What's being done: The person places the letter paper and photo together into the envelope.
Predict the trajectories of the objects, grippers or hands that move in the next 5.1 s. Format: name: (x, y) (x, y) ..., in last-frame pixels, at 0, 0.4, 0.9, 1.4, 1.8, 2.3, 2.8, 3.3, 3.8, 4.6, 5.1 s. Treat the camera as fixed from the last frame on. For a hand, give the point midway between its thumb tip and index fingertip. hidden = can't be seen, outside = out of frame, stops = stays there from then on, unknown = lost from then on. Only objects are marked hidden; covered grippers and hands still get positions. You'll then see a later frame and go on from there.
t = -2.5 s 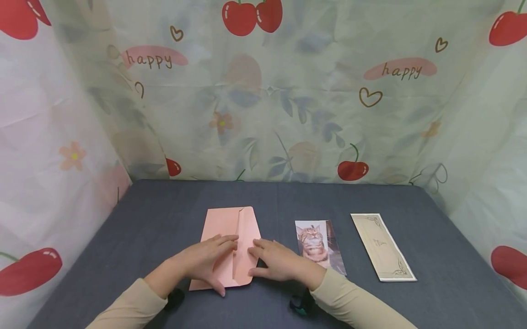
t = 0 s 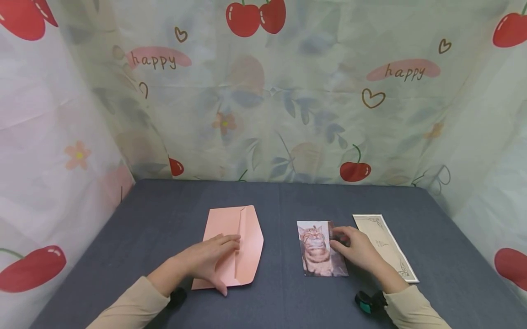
cat photo: (320, 248) (321, 248) (321, 248) (320, 248) (321, 248) (320, 247) (319, 243) (318, 239) (316, 237) (304, 238) (296, 239)
right hand: (330, 234) (335, 238) (334, 239) (333, 240) (333, 240) (335, 237) (333, 232) (332, 228) (330, 225) (318, 225) (310, 226)

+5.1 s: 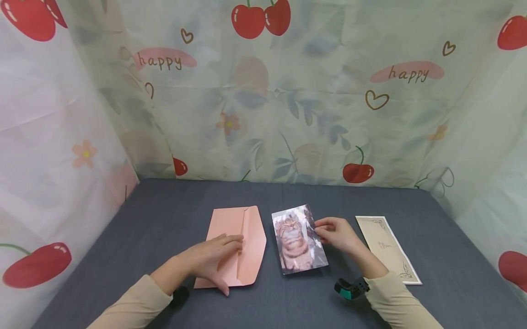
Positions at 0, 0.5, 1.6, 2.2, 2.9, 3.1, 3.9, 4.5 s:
cat photo: (299, 239) (293, 240) (281, 235) (273, 237) (264, 240) (262, 241) (255, 242) (251, 242)
right hand: (313, 226) (308, 226) (296, 223) (288, 225) (279, 227) (277, 226) (269, 228) (264, 229)

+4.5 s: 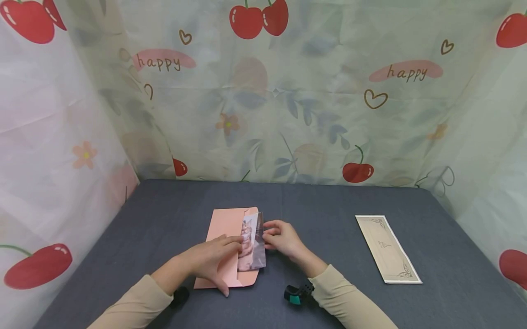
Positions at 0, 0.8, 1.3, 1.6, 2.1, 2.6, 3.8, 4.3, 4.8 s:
cat photo: (251, 242) (250, 243) (248, 243) (247, 243) (245, 245) (244, 246) stops
right hand: (263, 229) (259, 230) (255, 232) (253, 232) (250, 233) stops

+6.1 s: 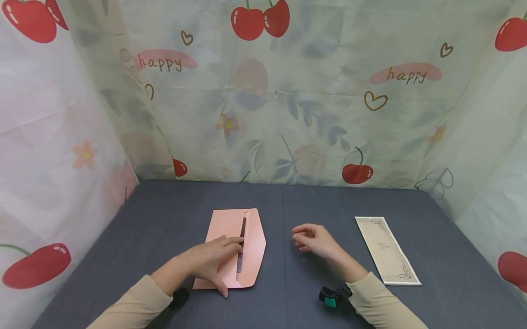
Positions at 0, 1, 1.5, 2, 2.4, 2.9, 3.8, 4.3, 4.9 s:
folded cream letter paper: (386, 249) (386, 249) (386, 249) (385, 249) (385, 249) (385, 249) (381, 247) (376, 243) (366, 237)
right hand: (292, 231) (356, 222) (384, 226) (391, 233) (390, 237) (389, 240) (391, 238) (383, 231) (373, 224)

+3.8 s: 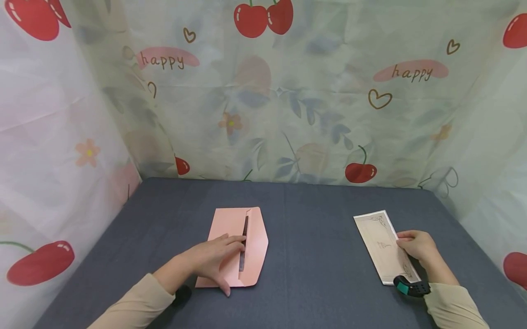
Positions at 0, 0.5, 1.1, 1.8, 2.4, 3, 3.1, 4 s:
folded cream letter paper: (385, 247) (380, 243) (370, 237) (359, 232) (347, 231) (339, 231) (337, 231) (319, 234)
right hand: (394, 237) (386, 231) (377, 223) (366, 217) (355, 216) (346, 215) (344, 215) (327, 218)

